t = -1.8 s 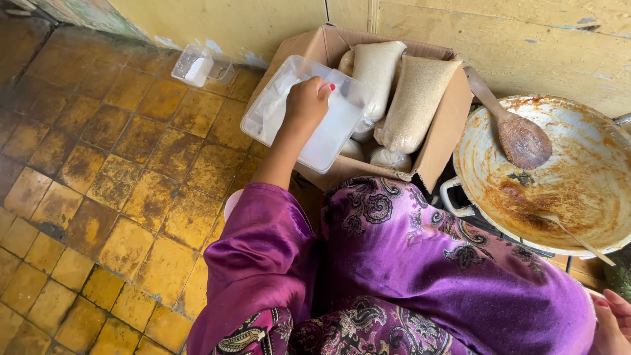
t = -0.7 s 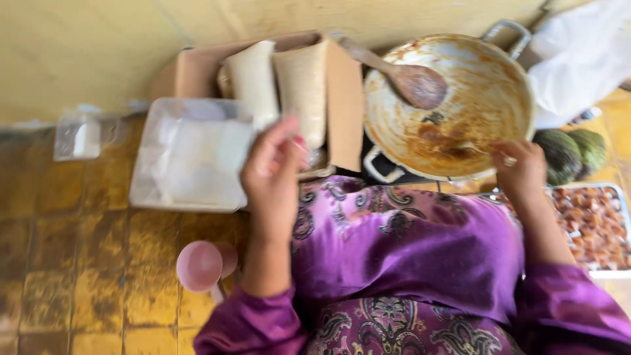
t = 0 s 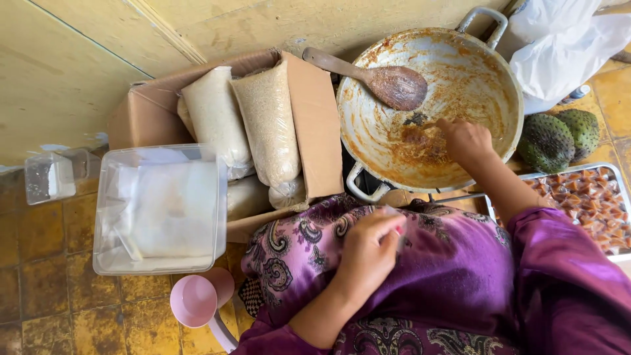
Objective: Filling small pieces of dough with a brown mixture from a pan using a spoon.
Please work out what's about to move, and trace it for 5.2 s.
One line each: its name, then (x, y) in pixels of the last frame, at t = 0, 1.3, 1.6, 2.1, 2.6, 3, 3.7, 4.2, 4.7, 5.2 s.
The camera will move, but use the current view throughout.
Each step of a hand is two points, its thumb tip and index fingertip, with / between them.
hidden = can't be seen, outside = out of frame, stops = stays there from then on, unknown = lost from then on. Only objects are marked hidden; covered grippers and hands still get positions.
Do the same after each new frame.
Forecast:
metal spoon: (440, 132) (435, 135) (432, 141) (427, 144) (431, 140) (425, 145) (448, 130) (475, 141) (453, 148) (458, 155)
small clear plastic wrapper for brown paste: (394, 219) (365, 190) (373, 187) (362, 184) (357, 185) (358, 185) (380, 180) (397, 151) (418, 150) (421, 154)
left hand: (399, 229)/(409, 220) (381, 201)/(355, 184) (386, 197)/(359, 180) (376, 193)/(346, 179) (372, 192)/(340, 178) (374, 193)/(342, 179) (376, 186)/(374, 168) (396, 164)/(395, 129) (423, 169)/(406, 118) (419, 173)/(408, 130)
right hand: (454, 133)/(446, 138) (450, 145)/(449, 146) (448, 145)/(445, 148) (445, 146)/(432, 150) (445, 147)/(443, 154) (437, 152)/(437, 159) (460, 143)/(450, 136) (478, 164)/(479, 155) (464, 167)/(467, 149) (463, 170)/(465, 156)

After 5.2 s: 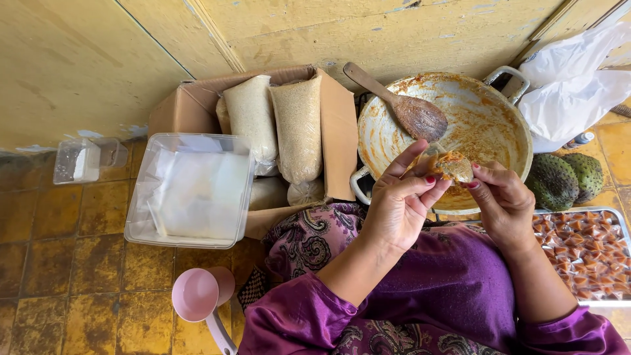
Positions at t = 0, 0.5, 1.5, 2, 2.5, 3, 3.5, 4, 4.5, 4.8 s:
metal spoon: (466, 173) (473, 172) (500, 142) hidden hidden hidden (526, 202) stops
small clear plastic wrapper for brown paste: (434, 165) (439, 166) (441, 166) (442, 163) (447, 180) (450, 182) (453, 186) (461, 203) (464, 205) (464, 190)
left hand: (431, 181)/(424, 144) (432, 183)/(428, 148) (438, 187)/(414, 145) (424, 169)/(423, 152) (429, 177)/(434, 174) (452, 202)/(455, 169) (447, 197)/(448, 175) (454, 213)/(461, 190) (461, 219)/(468, 192) (452, 206)/(453, 177)
right hand: (470, 186)/(473, 173) (478, 184)/(481, 173) (509, 151)/(501, 148) (477, 172)/(463, 157) (471, 182)/(454, 172) (474, 189)/(474, 168) (472, 198)/(478, 196) (479, 208)/(458, 159) (471, 206)/(453, 157) (477, 211)/(489, 183)

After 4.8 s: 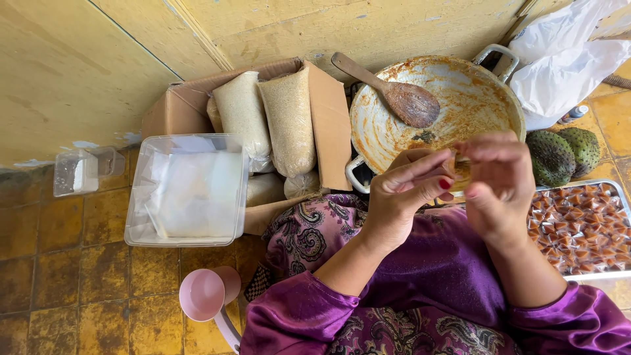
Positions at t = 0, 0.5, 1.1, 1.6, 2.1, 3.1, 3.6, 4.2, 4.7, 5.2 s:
small clear plastic wrapper for brown paste: (456, 168) (447, 184) (439, 163) (443, 166) (466, 184) (468, 181) (466, 181) (443, 160) (439, 163) (438, 164)
left hand: (445, 185)/(444, 156) (437, 178)/(444, 173) (424, 168)/(430, 150) (432, 173)/(434, 156) (457, 192)/(457, 177) (463, 190)/(462, 172) (461, 191)/(458, 177) (433, 168)/(433, 140) (425, 175)/(430, 138) (427, 165)/(430, 158)
right hand: (470, 188)/(480, 159) (462, 178)/(459, 180) (446, 181)/(450, 156) (448, 177)/(459, 162) (475, 186)/(472, 178) (475, 184)/(475, 178) (472, 186)/(468, 182) (457, 157)/(458, 150) (457, 161)/(465, 141) (444, 159)/(444, 151)

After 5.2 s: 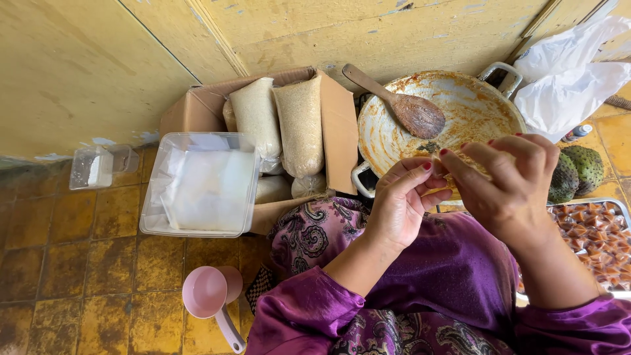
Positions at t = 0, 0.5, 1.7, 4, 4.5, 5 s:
small clear plastic wrapper for brown paste: (437, 168) (455, 178) (522, 257) hidden hidden hidden
small clear plastic wrapper for brown paste: hidden hidden hidden (223, 142) (213, 146) (240, 159)
left hand: (427, 169)/(430, 163) (449, 191)/(448, 181) (422, 178)/(424, 165) (206, 142)/(216, 142) (197, 158)/(198, 134) (221, 157)/(228, 145)
right hand: (442, 162)/(443, 155) (464, 188)/(466, 183) (518, 258)/(525, 255) unknown

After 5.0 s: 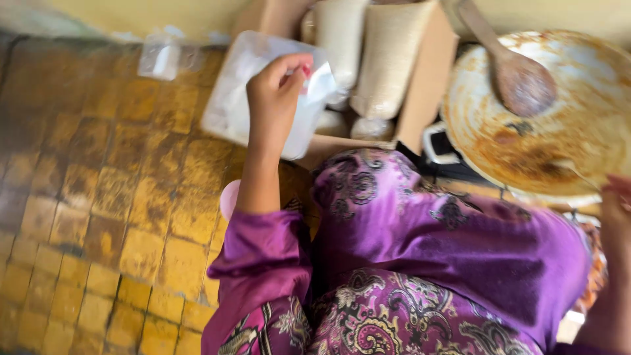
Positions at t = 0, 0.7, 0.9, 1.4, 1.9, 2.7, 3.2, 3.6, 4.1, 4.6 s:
metal spoon: (578, 174) (575, 162) (559, 141) (533, 142) (535, 135) (522, 135) (520, 142) (529, 141) (513, 152) (601, 118)
small clear plastic wrapper for brown paste: (318, 81) hidden hidden hidden hidden hidden hidden hidden hidden (511, 105)
left hand: (299, 74)/(311, 61) (425, 158)/(429, 162) (429, 165)/(425, 162) (450, 157)/(438, 166) (455, 162)/(440, 169) (447, 161)/(436, 167) (444, 160)/(437, 166) (445, 159)/(439, 166) (447, 158)/(440, 165) (506, 117)/(508, 117)
right hand: (608, 192)/(607, 179) (588, 170)/(594, 170) (580, 152)/(565, 149) (547, 150)/(535, 145) (561, 143)/(544, 140) (546, 143)/(528, 136) (544, 150)/(525, 147) (542, 154)/(529, 155) (528, 158)/(516, 156) (605, 146)/(602, 124)

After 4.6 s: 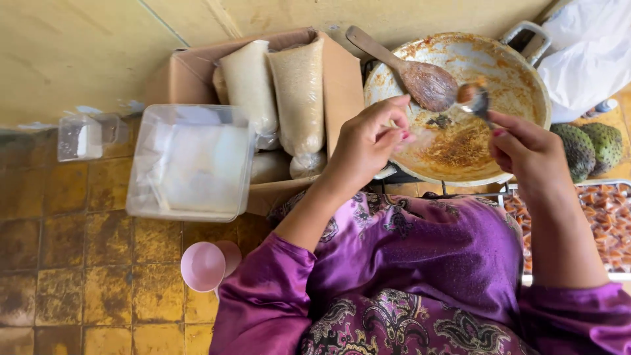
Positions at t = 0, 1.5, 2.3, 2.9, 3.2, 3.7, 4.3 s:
metal spoon: (483, 110) (511, 176) (516, 155) (546, 77) (483, 141) hidden hidden
small clear plastic wrapper for brown paste: (402, 123) (482, 169) (466, 150) (451, 142) (443, 133) (445, 138) (456, 154)
left hand: (403, 133)/(402, 134) (473, 186)/(464, 135) (452, 170)/(446, 128) (440, 163)/(429, 121) (422, 138)/(425, 122) (426, 142)/(429, 130) (433, 156)/(448, 140)
right hand: (494, 133)/(486, 115) (512, 190)/(525, 177) (532, 162)/(535, 157) (565, 99)/(560, 86) (495, 156)/(489, 150) (469, 161)/(464, 153) (490, 157)/(469, 146)

